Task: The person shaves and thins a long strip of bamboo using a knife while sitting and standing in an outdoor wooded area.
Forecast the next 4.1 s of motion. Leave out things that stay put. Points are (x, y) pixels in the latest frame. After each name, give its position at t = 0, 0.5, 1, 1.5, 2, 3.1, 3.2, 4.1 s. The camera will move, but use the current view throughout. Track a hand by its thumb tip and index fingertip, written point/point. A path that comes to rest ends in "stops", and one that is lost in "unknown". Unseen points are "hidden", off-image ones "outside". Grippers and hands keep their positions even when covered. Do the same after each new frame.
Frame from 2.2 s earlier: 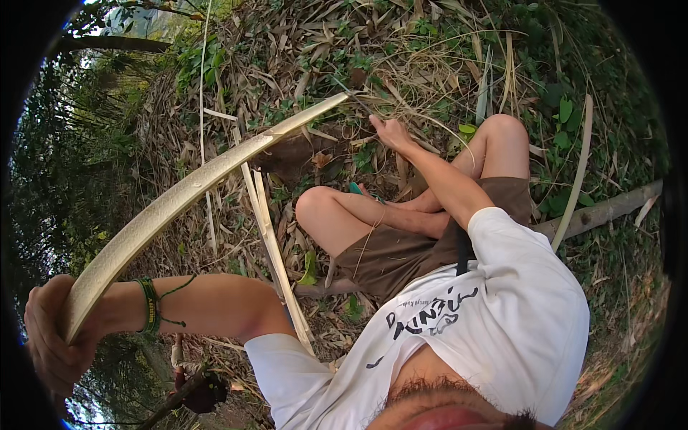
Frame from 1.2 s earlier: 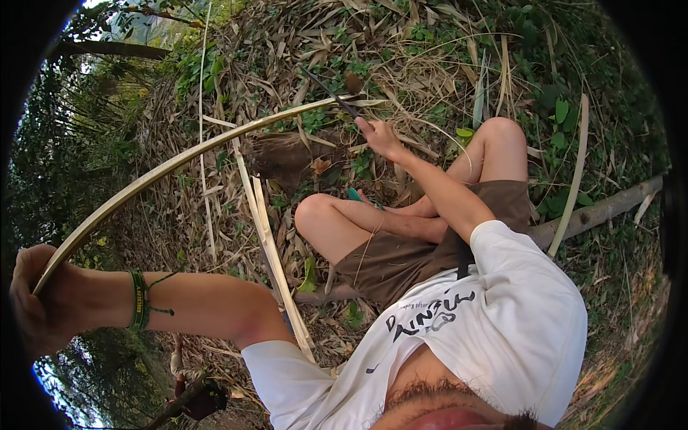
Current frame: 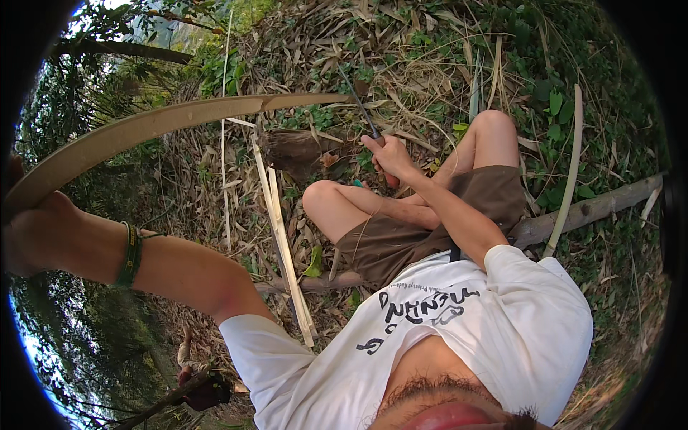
long bamboo strip with dark outer skin: (177, 116) (204, 119) (222, 124) (224, 140) (228, 141) (224, 168) (230, 170) (242, 171)
large knife with wooden handle: (365, 116) (273, 116) (306, 104) (305, 110) (333, 99) (274, 139) (263, 150) (299, 133)
right hand: (364, 137)/(377, 153) (297, 143)/(316, 154) (315, 131)/(334, 148) (324, 134)/(340, 147) (345, 113)/(366, 134) (304, 157)/(333, 169) (307, 157)/(334, 168) (335, 140)/(354, 154)

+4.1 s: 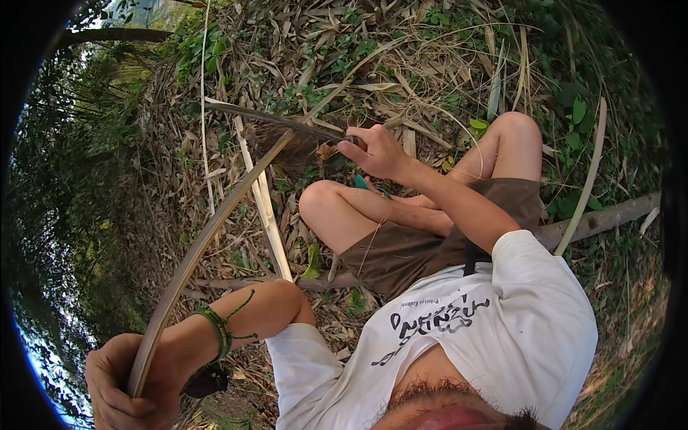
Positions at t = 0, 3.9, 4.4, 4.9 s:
long bamboo strip with dark outer skin: (229, 204) (185, 149) (183, 142) (179, 131)
large knife with wooden handle: (296, 126) (385, 106) (386, 106) (372, 105)
right hand: (342, 138)/(362, 150) (396, 120)/(402, 146) (391, 120)/(399, 146) (383, 124)/(395, 149)

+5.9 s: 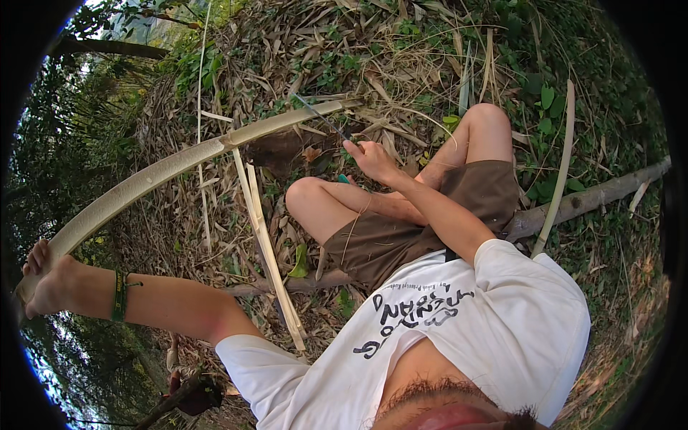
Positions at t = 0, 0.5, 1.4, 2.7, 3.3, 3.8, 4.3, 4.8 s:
long bamboo strip with dark outer skin: (188, 158) (189, 166) (170, 189) (165, 196) (147, 198) (152, 197) (163, 234) (210, 253)
large knife with wooden handle: (330, 125) (344, 116) (383, 112) stops
left hand: (31, 314)/(30, 267) (36, 334)/(35, 293) unknown
right hand: (351, 141)/(367, 157) (355, 134)/(372, 153) (388, 124)/(400, 145) (390, 124)/(402, 141) stops

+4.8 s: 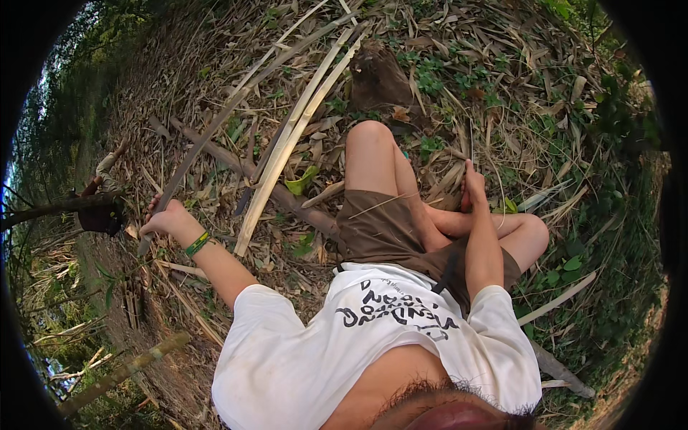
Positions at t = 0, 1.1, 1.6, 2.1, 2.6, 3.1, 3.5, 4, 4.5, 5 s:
long bamboo strip with dark outer skin: (231, 105) (286, 124) stops
large knife with wooden handle: (471, 142) (469, 152) (471, 139) (447, 132) (422, 32) (403, 32) (403, 71) (402, 63) (405, 61) (402, 66)
left hand: (143, 234)/(153, 214) (329, 179)/(322, 168) (333, 196)/(322, 188) (335, 199)/(333, 191) (341, 203)/(339, 200) (335, 201)/(336, 202) stops
right hand: (469, 159)/(463, 179) (460, 165)/(457, 181) (469, 154)/(473, 155) (443, 153)/(444, 168) (421, 73)/(420, 89) (415, 67)/(414, 86) (410, 91)/(413, 113) (409, 79)/(414, 108) (414, 76)/(416, 101) (406, 85)/(412, 101)

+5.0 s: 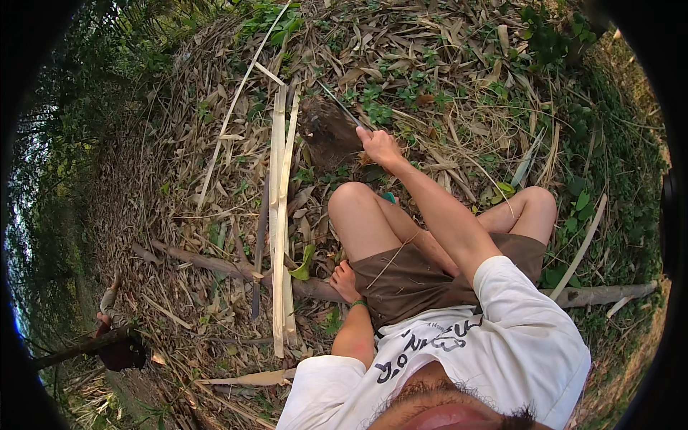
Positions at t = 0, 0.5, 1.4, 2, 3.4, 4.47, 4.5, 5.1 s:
large knife with wooden handle: (346, 111) (318, 71) (364, 132) (374, 146) (393, 143) (401, 159) stops
small dry orange-brown leaf: (367, 158) (367, 158) (367, 158) (367, 158) (367, 158) (442, 144) (442, 150) (436, 145)
right hand: (359, 128)/(370, 140) (338, 99)/(347, 120) (375, 154)/(385, 161) (387, 172)/(398, 178) (390, 175)/(392, 159) (441, 139)/(440, 148) (443, 145)/(442, 155) (419, 182)/(426, 173)

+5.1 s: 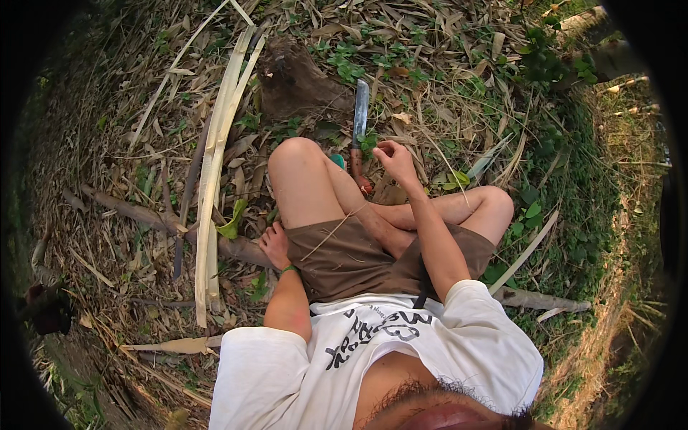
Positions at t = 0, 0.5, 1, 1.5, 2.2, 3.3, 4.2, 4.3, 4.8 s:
large knife with wooden handle: (359, 124) (365, 126) (385, 105) (362, 118) (387, 103) (383, 122) (376, 130) stops
pale split bamboo strip: (212, 163) (212, 163) (212, 163) (212, 163) (212, 163) (212, 163) (212, 163) (212, 163) (179, 91)
left hand: (271, 227)/(273, 229) (274, 228)/(277, 231) (275, 229)/(275, 230) (275, 229)/(276, 229) (274, 229)/(276, 230) (275, 229)/(276, 229) (197, 273)/(209, 264) (180, 275)/(194, 263) (46, 219)/(87, 188)
right hand: (375, 151)/(383, 143) (366, 150)/(376, 151) (373, 130)/(372, 141) (362, 136)/(365, 148) (379, 118)/(375, 130) (384, 148)/(395, 148) (381, 161)/(392, 153) stops

